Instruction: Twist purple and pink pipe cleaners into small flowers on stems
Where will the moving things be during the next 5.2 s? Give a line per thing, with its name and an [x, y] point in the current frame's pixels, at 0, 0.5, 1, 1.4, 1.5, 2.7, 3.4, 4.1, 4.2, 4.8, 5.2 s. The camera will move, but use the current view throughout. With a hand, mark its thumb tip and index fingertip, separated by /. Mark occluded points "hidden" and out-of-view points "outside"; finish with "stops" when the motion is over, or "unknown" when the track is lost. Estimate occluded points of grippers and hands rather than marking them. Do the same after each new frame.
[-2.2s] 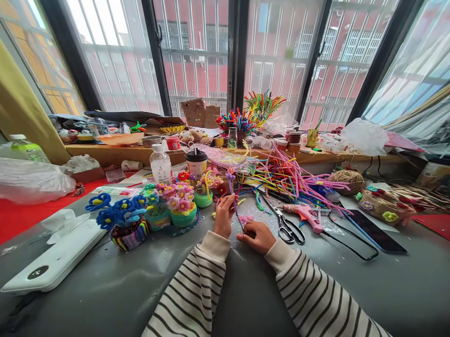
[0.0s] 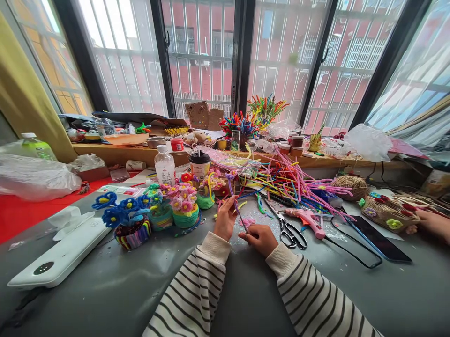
purple pipe cleaner flower: [230, 185] [235, 185] [234, 184] [233, 184] [237, 185] [235, 185] [237, 186] [241, 189] stops
left hand: [234, 198]/[235, 197] [238, 200]/[240, 199] [236, 199]/[237, 198] [235, 199]/[237, 198] [238, 200]/[240, 200] [238, 200]/[239, 199] [239, 201]/[241, 200] [242, 202]/[243, 201] stops

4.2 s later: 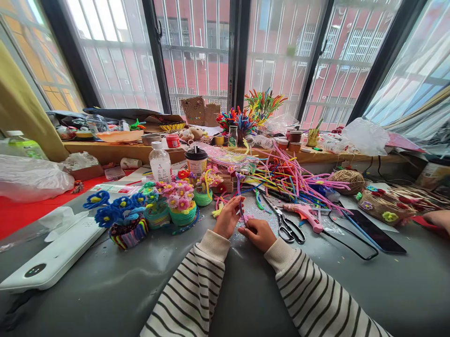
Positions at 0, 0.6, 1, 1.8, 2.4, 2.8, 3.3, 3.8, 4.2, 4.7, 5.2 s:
purple pipe cleaner flower: [238, 184] [236, 183] [239, 185] [236, 183] [239, 184] [239, 183] [250, 182] [243, 185] [252, 191] [253, 184] [256, 186]
thin dark wire stem: [243, 218] [243, 216] [243, 218] [243, 217] [243, 217] [244, 213] [247, 212] [246, 207] [249, 208] stops
left hand: [240, 199]/[241, 198] [239, 198]/[241, 197] [240, 199]/[241, 199] [238, 197]/[240, 196] [239, 198]/[241, 196] [240, 200]/[241, 196] [246, 208]/[246, 211] [246, 209]/[245, 216] stops
right hand: [238, 229]/[250, 237] [239, 227]/[250, 237] [237, 231]/[250, 237] [238, 228]/[250, 237] [238, 227]/[249, 237] [240, 224]/[252, 234] [242, 221]/[252, 233] [243, 221]/[247, 235] [249, 219]/[246, 235] stops

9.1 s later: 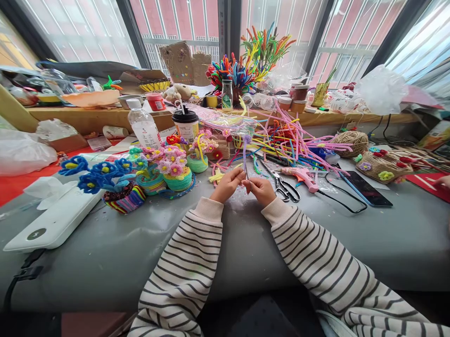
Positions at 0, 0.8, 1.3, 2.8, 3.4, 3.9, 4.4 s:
purple pipe cleaner flower: [245, 146] [254, 151] [251, 149] [246, 150] [244, 149] stops

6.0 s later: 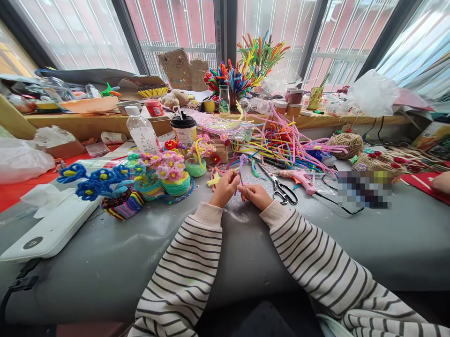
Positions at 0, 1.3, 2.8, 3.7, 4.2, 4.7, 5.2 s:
purple pipe cleaner flower: [243, 161] [242, 163] [236, 158] [228, 154] [229, 155] [228, 152] [225, 148]
thin dark wire stem: [241, 179] [241, 178] [240, 178] [252, 169] [249, 174] [251, 172] [242, 188]
left hand: [239, 177]/[237, 181] [238, 178]/[236, 182] [236, 174]/[235, 178] [236, 174]/[234, 170] [238, 175]/[234, 173] [234, 172]/[233, 170] [229, 168]/[229, 165]
right hand: [237, 188]/[244, 203] [239, 187]/[245, 204] [240, 185]/[244, 203] [246, 178]/[248, 190] [240, 187]/[242, 192] [243, 181]/[241, 192] [241, 198]/[246, 210]

